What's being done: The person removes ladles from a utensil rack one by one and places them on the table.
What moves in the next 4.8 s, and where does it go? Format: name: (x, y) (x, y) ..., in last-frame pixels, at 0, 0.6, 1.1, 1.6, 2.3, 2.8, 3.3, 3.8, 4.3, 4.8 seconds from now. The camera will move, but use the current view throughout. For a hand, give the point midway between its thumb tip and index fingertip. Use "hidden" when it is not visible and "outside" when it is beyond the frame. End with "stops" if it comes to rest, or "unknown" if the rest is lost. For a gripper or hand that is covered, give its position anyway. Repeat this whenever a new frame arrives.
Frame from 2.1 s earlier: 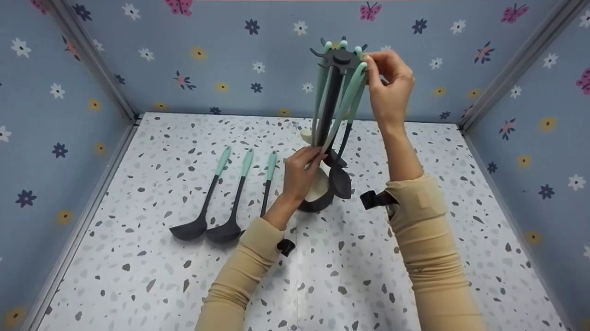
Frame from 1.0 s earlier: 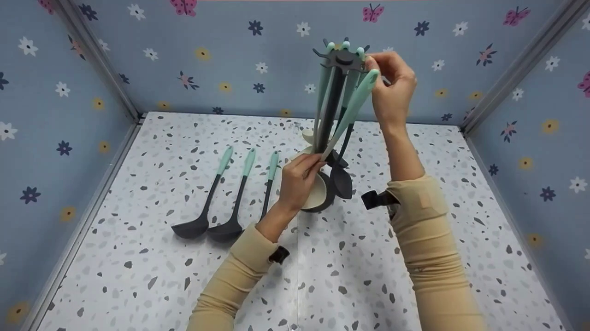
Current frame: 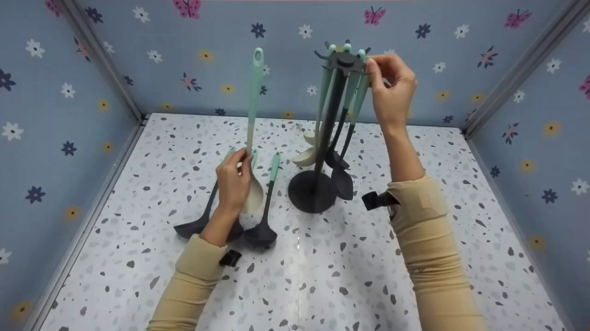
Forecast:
cream ladle with mint handle: (251, 134) (202, 146) (183, 162) (179, 174) (180, 185) (183, 186) (185, 187) (188, 185) (187, 190) (187, 190)
left hand: (245, 149) (194, 153) (175, 171) (168, 181) (173, 189) (177, 190) (178, 191) (178, 189) (192, 171) (225, 135)
right hand: (360, 57) (360, 57) (361, 57) (360, 57) (361, 58) (359, 58) (359, 58) (360, 58) (365, 61) (366, 83)

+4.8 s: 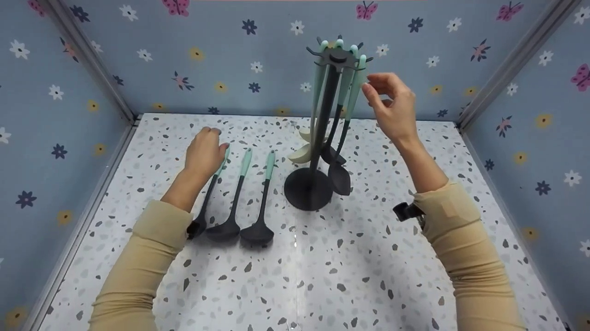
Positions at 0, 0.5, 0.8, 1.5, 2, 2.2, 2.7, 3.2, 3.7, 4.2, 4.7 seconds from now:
black ladle with mint handle: (346, 126) (346, 126) (346, 126) (346, 126) (346, 126) (346, 126) (346, 126) (348, 125) (357, 120) (367, 126) (363, 148)
left hand: (218, 134) (262, 104) (294, 76) (319, 61) stops
right hand: (359, 79) (353, 108) (345, 124) (334, 139) (329, 147) (330, 149) (331, 149) (333, 150) (341, 146) (352, 151) (351, 166)

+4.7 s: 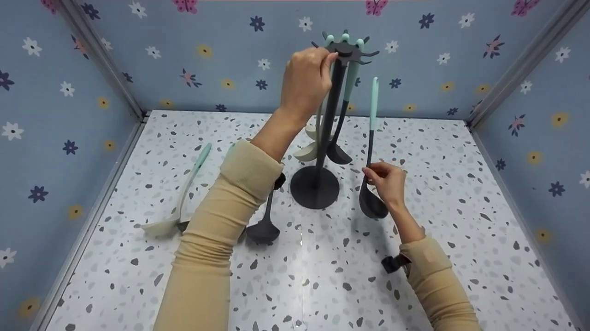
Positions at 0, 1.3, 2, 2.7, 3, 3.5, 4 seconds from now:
black ladle with mint handle: (371, 145) (357, 187) (355, 191) stops
right hand: (358, 164) (350, 199) (350, 203) (352, 199) (354, 183) (350, 150) (342, 127)

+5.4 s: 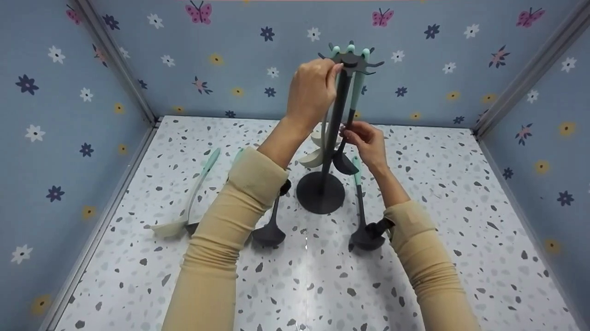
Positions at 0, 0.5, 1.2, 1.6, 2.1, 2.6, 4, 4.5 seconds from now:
black ladle with mint handle: (351, 115) (361, 109) (386, 128) (392, 145) (395, 168) (394, 187) (388, 200) (388, 200)
right hand: (339, 126) (348, 121) (375, 135) (382, 148) (386, 169) (387, 186) (382, 200) (386, 186)

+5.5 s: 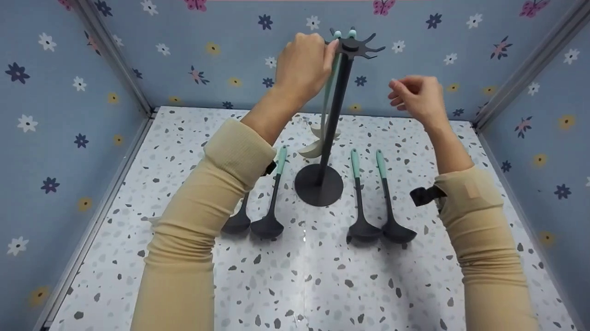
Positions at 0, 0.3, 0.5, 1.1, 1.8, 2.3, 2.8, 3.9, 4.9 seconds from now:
left hand: (324, 51) (324, 50) (326, 49) (328, 51) (324, 51) (312, 41) (317, 38) (322, 34) (329, 46)
right hand: (382, 81) (382, 48) (378, 34) (361, 33) (362, 35) (363, 45) (361, 56) (352, 63) (363, 105)

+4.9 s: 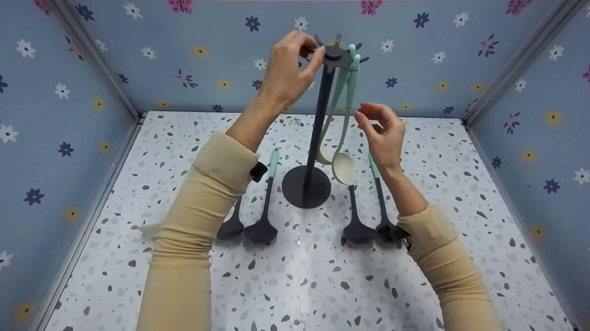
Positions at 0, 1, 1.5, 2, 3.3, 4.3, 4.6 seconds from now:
cream ladle with mint handle: (348, 118) (347, 118) (347, 119) (348, 120) (385, 128) (415, 154) (417, 162)
right hand: (352, 107) (332, 135) (333, 136) (336, 136) (372, 143) (404, 163) (407, 169)

